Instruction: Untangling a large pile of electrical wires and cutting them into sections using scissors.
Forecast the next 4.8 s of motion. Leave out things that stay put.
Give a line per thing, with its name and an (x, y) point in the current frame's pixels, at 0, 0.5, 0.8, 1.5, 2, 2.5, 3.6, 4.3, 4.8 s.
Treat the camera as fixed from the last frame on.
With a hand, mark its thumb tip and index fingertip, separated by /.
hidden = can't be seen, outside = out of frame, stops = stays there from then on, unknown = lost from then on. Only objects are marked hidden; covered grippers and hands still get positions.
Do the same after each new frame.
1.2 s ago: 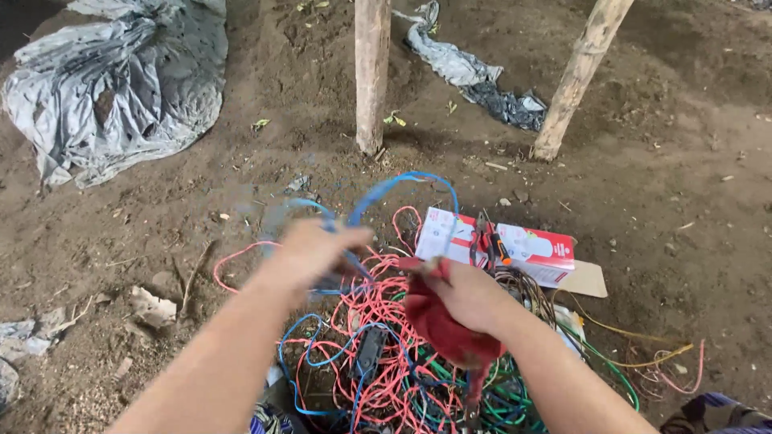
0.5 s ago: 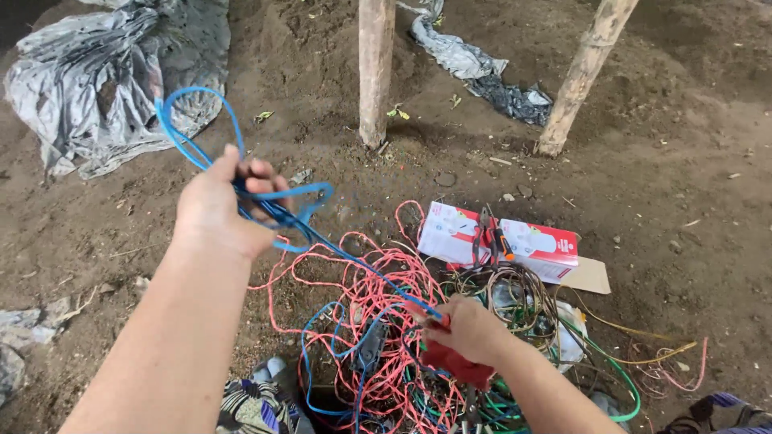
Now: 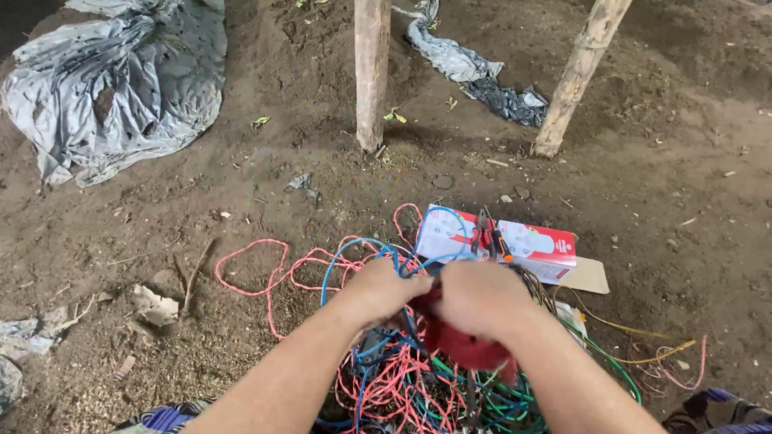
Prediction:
blue wire bundle: (388, 275) (401, 281) (350, 222) (376, 251) (341, 211) (290, 211) (304, 189) (326, 203) (411, 254)
red cloth rag: (464, 340) (449, 337) (466, 364) (449, 341) (432, 293) (461, 323) (406, 313) (496, 334) (472, 329)
left hand: (433, 282)/(418, 298) (439, 284)/(425, 298) (377, 195)/(370, 219) (421, 266)/(406, 264) (375, 200)/(359, 205) (331, 203)/(313, 215) (327, 182)/(334, 171) (345, 195)/(337, 197) (441, 269)/(427, 270)
right hand: (438, 309)/(457, 308) (432, 309)/(432, 294) (458, 344)/(456, 330) (426, 298)/(435, 294) (449, 265)/(440, 253) (492, 305)/(488, 303) (408, 320)/(411, 308) (473, 276)/(490, 292) (493, 212)/(488, 232)

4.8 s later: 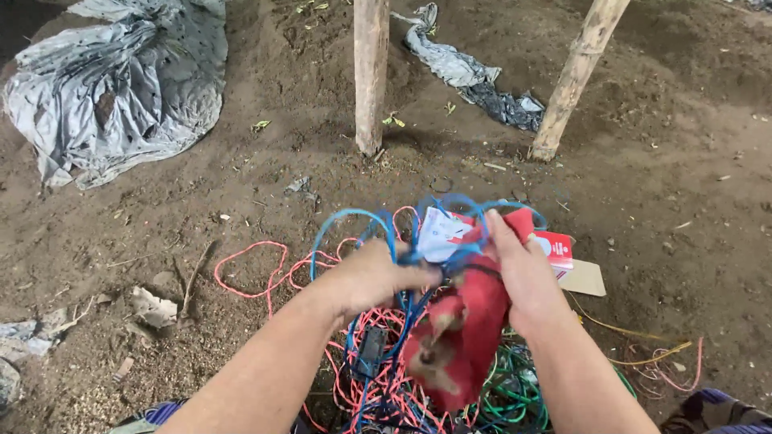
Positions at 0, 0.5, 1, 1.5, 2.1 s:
blue wire bundle: (404, 256) (406, 268) (274, 192) (374, 260) (377, 245)
red cloth rag: (464, 328) (450, 337) (456, 365) (430, 319) (440, 339)
left hand: (433, 269)/(420, 271) (454, 307)/(430, 304) (318, 208)/(311, 235) (392, 249)/(399, 262) (396, 231)/(392, 240)
right hand: (482, 213)/(479, 234) (464, 227)/(460, 246) (442, 315)/(444, 324) (416, 327)/(413, 312) (433, 298)/(431, 307)

